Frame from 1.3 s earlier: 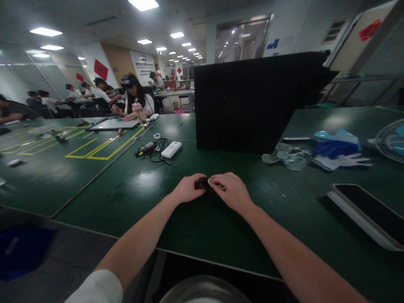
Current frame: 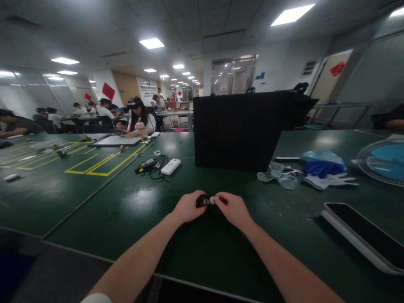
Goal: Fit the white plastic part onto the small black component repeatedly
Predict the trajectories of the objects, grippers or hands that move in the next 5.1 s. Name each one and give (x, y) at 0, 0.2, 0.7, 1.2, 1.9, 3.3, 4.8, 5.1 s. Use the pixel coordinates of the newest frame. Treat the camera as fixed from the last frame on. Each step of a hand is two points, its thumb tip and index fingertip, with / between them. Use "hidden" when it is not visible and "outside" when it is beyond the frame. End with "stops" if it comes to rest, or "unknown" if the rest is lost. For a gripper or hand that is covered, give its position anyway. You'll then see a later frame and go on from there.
small black plastic housing: (202, 201) (202, 203) (205, 202) (178, 200) (131, 190) (196, 195) (207, 203) (206, 203)
small round white gear: (206, 202) (206, 204) (209, 202) (181, 201) (147, 204) hidden (207, 203) (206, 203)
white plastic gear shaft: (213, 200) (212, 205) (214, 204) (188, 200) (149, 196) hidden (226, 210) (222, 204)
left hand: (204, 208)/(206, 196) (205, 209)/(206, 197) (207, 210)/(209, 199) (180, 206)/(182, 195) (133, 193)/(130, 185) (196, 198)/(196, 187) (205, 208)/(205, 197) (205, 207)/(204, 197)
right hand: (215, 199)/(213, 202) (214, 202)/(214, 206) (215, 197)/(221, 212) (219, 195)/(222, 209) (217, 195)/(220, 209) (210, 214)/(205, 210) (224, 210)/(219, 207) (222, 207)/(217, 202)

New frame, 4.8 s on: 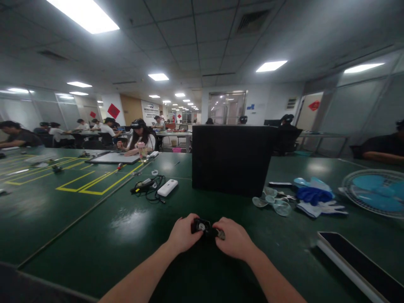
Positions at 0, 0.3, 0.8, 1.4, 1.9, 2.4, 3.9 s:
white plastic gear shaft: (221, 235) (217, 228) (214, 225) (208, 224) stops
right hand: (219, 234)/(214, 231) (217, 231)/(211, 225) (213, 228)/(208, 220) (210, 226)/(206, 224) (211, 228)/(206, 227) (209, 226)/(207, 224) (212, 225)/(211, 228)

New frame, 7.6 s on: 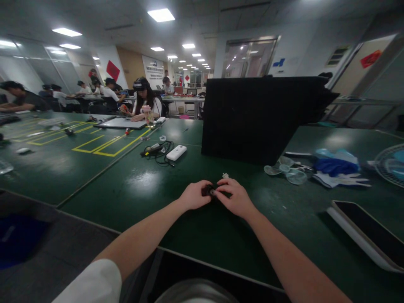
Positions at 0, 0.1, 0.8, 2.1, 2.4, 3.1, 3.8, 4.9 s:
small black plastic housing: (208, 191) (208, 190) (201, 182) (206, 192) (206, 190) (206, 191) (206, 190) (131, 167)
small round white gear: (213, 193) (209, 191) (200, 182) (210, 193) (209, 191) (209, 191) (209, 191) (151, 184)
white plastic gear shaft: (225, 176) (226, 177) (220, 180) (217, 195) (215, 193) (215, 194) (214, 193) (238, 212)
left hand: (210, 198)/(212, 186) (208, 196)/(210, 185) (200, 186)/(200, 176) (208, 198)/(211, 186) (207, 197)/(210, 186) (207, 197)/(210, 185) (208, 196)/(210, 186) (134, 170)/(132, 162)
right hand: (218, 191)/(216, 191) (224, 183)/(224, 177) (219, 185)/(221, 181) (223, 181)/(227, 196) (219, 193)/(219, 188) (219, 194)/(217, 192) (218, 190)/(223, 198) (221, 184)/(222, 198)

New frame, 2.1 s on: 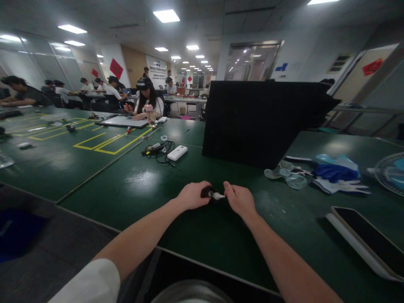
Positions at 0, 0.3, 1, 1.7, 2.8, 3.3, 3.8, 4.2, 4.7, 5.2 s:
small black plastic housing: (207, 193) (206, 191) (206, 191) (206, 191) (132, 165) (201, 175) (237, 195) (198, 174) (207, 189) (210, 191)
small round white gear: (210, 194) (209, 192) (210, 192) (209, 192) (152, 183) (175, 188) (199, 194) (219, 199) (215, 189) (213, 193)
white plastic gear shaft: (218, 196) (216, 194) (216, 195) (215, 195) (239, 214) (239, 214) (239, 214) (239, 214) (239, 214) (230, 199)
left hand: (209, 199)/(212, 187) (208, 198)/(211, 186) (208, 197)/(210, 186) (208, 197)/(211, 187) (136, 168)/(133, 161) (204, 179)/(199, 172) (235, 197)/(232, 184) (198, 178)/(196, 168) (208, 194)/(211, 183) (211, 196)/(212, 185)
right hand: (224, 182)/(227, 198) (220, 195)/(220, 189) (219, 196)/(218, 194) (218, 191)/(224, 200) (222, 185)/(222, 199) (243, 176)/(232, 188) (261, 169)/(247, 180) (218, 201)/(217, 194) (219, 193)/(217, 193) (223, 203)/(225, 199)

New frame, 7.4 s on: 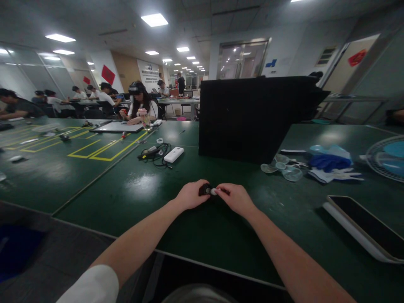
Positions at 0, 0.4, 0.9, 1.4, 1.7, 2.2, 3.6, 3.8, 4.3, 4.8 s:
small black plastic housing: (205, 190) (196, 186) (137, 179) (129, 169) (169, 171) (225, 183) (206, 190) stops
small round white gear: (208, 191) (198, 187) (170, 190) (143, 192) hidden hidden hidden (207, 189) (205, 187) (207, 189)
white plastic gear shaft: (214, 192) (206, 188) (145, 181) (151, 178) hidden hidden hidden (225, 183) (222, 185) (215, 188)
left hand: (208, 196)/(209, 184) (197, 192)/(198, 182) (137, 182)/(140, 171) (135, 170)/(131, 167) (171, 171)/(168, 168) (225, 186)/(220, 177) (209, 196)/(211, 185) (207, 193)/(209, 182) (205, 189)/(205, 179) (208, 192)/(209, 184)
right hand: (217, 191)/(216, 193) (227, 179)/(226, 191) (224, 182)/(223, 195) (223, 182)/(222, 194) (223, 182)/(222, 194) (239, 172)/(236, 187) (214, 193)/(210, 192) (225, 188)/(224, 187) (228, 186)/(226, 186) (220, 189)/(217, 189)

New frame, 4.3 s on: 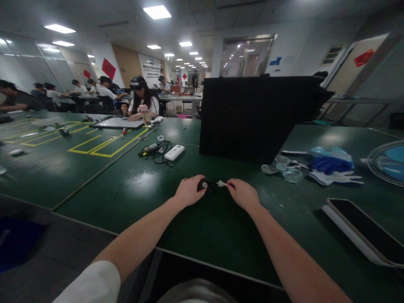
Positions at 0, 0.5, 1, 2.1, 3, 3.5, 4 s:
small black plastic housing: (205, 185) (205, 187) (205, 187) (152, 180) (219, 182) (208, 175) (207, 188)
small round white gear: (205, 185) (207, 188) (207, 187) hidden hidden (212, 199) (217, 185)
white plastic gear shaft: (222, 183) (215, 187) (214, 190) (158, 179) (195, 191) (227, 202) (227, 202)
left hand: (205, 188)/(205, 177) (208, 191)/(209, 183) (208, 193)/(210, 184) (149, 181)/(155, 172) (219, 187)/(216, 177) (208, 176)/(206, 168) (208, 194)/(209, 182)
right hand: (227, 185)/(226, 185) (220, 188)/(217, 188) (218, 189)/(216, 191) (221, 184)/(217, 193) (241, 173)/(233, 182) (226, 181)/(223, 183) (219, 189)/(217, 187)

